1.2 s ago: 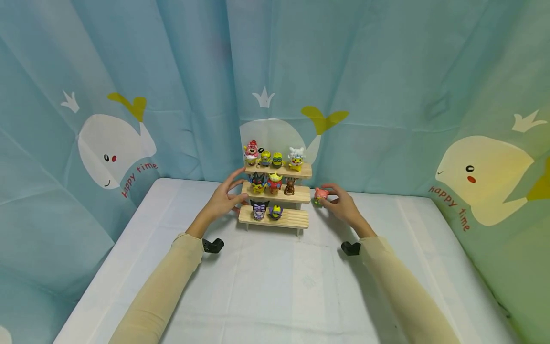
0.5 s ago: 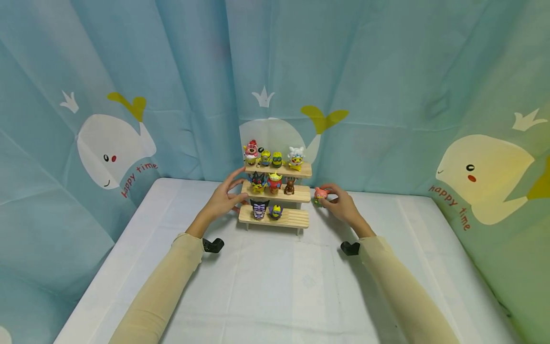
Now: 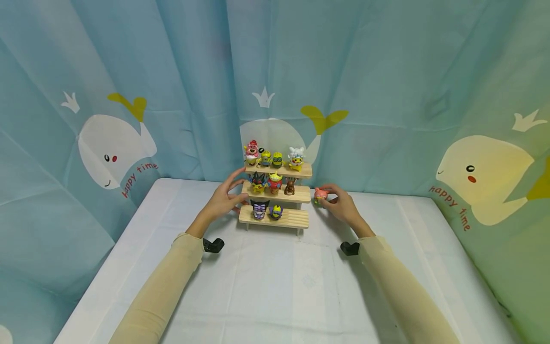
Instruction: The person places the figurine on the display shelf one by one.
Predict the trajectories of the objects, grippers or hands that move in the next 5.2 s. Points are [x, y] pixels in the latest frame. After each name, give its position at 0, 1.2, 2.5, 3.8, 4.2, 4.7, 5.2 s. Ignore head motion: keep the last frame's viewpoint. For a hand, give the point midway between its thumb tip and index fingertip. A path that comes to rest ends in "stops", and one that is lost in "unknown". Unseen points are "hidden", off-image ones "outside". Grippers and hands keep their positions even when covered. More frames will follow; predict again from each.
pink and green figurine: [320, 197] [329, 199] [341, 213] [313, 209] [300, 209] [294, 210] [292, 212]
right hand: [331, 194] [339, 198] [352, 213] [323, 208] [310, 208] [305, 210] [302, 210]

